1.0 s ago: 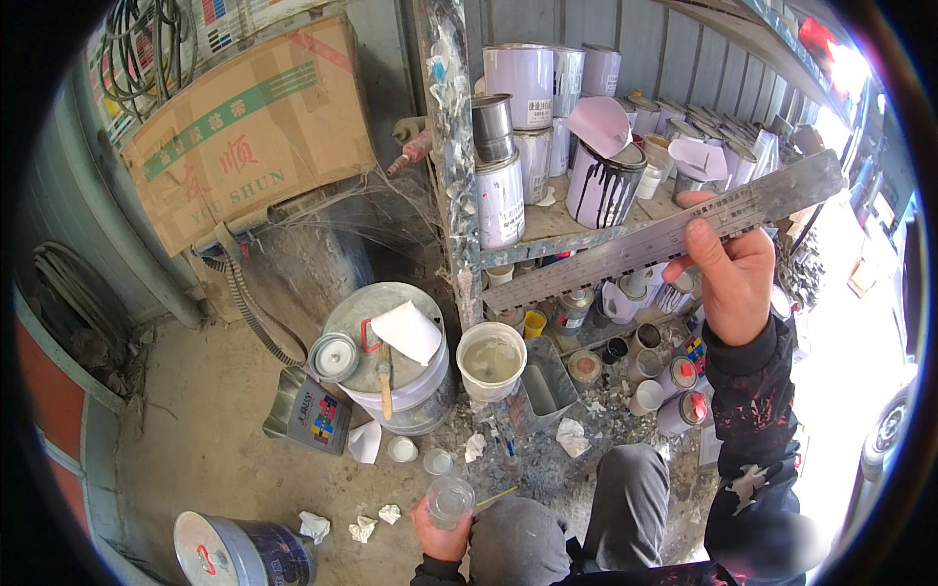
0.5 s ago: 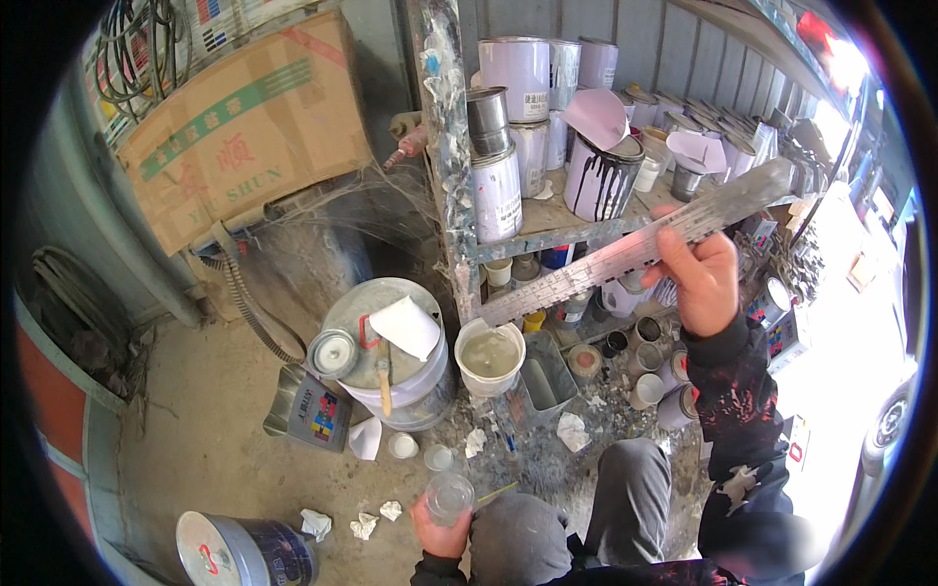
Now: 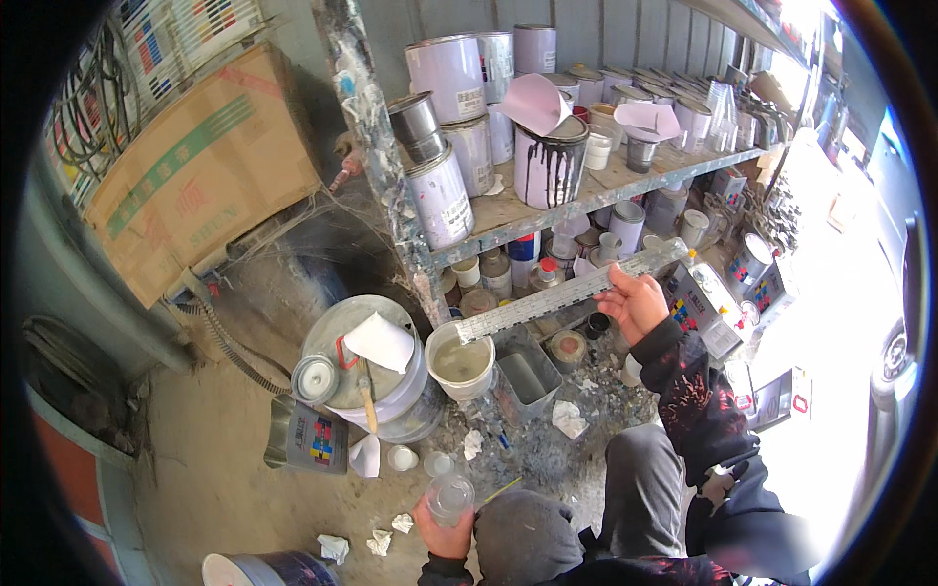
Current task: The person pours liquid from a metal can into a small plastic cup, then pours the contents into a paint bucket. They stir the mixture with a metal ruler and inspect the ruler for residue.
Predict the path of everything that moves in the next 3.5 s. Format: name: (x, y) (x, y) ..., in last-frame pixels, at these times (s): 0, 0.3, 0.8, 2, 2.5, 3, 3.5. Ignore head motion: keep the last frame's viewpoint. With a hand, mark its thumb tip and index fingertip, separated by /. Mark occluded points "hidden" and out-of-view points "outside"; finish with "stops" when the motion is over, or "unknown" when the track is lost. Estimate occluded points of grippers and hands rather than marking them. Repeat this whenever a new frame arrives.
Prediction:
metal ruler: (572, 292) (588, 292) (725, 395) stops
small clear plastic cup: (450, 498) (445, 482) hidden (608, 404) hidden hidden hidden
round grey lid with white center: (315, 378) (315, 378) (315, 378) (315, 378) (315, 378) (315, 377) (416, 362)
left hand: (470, 509)/(433, 492) (462, 504)/(434, 482) (487, 482)/(461, 449) (615, 417)/(596, 401) (506, 512)/(515, 497) (294, 390)/(307, 393) (392, 406)/(374, 387)
right hand: (612, 265)/(604, 275) (630, 278)/(621, 286) (745, 378)/(740, 390) (749, 392)/(749, 401) (564, 445)/(561, 422) (468, 428)/(482, 413) (481, 434)/(487, 426)

